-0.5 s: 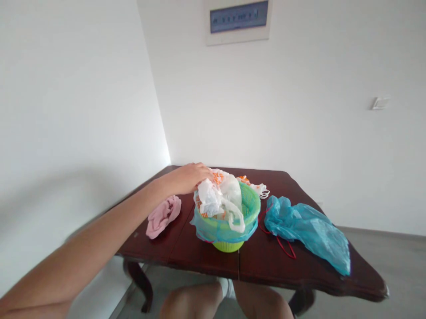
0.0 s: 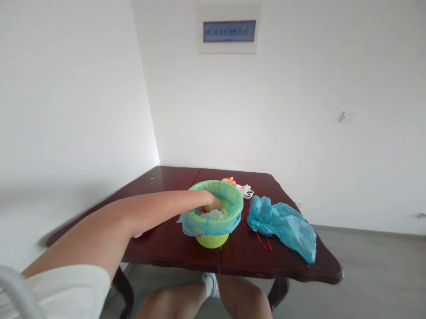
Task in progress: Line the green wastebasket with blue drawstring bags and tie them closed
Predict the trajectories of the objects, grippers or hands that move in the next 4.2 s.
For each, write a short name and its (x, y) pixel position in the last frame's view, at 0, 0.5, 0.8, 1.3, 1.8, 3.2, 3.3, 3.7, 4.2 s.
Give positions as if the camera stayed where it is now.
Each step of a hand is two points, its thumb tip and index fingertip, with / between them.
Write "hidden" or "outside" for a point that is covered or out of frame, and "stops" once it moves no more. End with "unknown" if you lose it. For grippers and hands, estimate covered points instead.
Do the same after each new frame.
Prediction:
blue drawstring bag: (212, 222) (212, 222) (211, 221) (216, 205) (217, 200) (219, 196) (219, 196) (213, 204) (214, 206)

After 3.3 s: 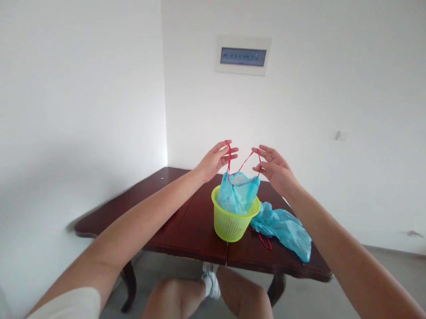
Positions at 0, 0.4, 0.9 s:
left hand: (229, 146)/(232, 144) (258, 168)/(252, 169) (249, 156)/(244, 172)
right hand: (260, 164)/(260, 149) (249, 159)/(241, 147) (246, 161)/(248, 170)

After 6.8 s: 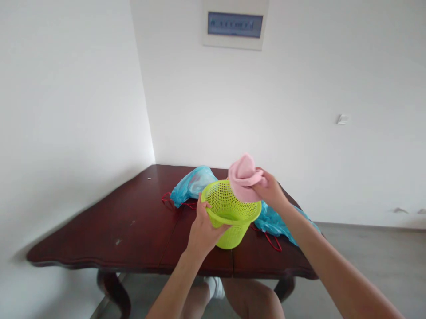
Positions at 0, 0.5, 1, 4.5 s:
pink cloth: (245, 179) (190, 199) (133, 220) (156, 219)

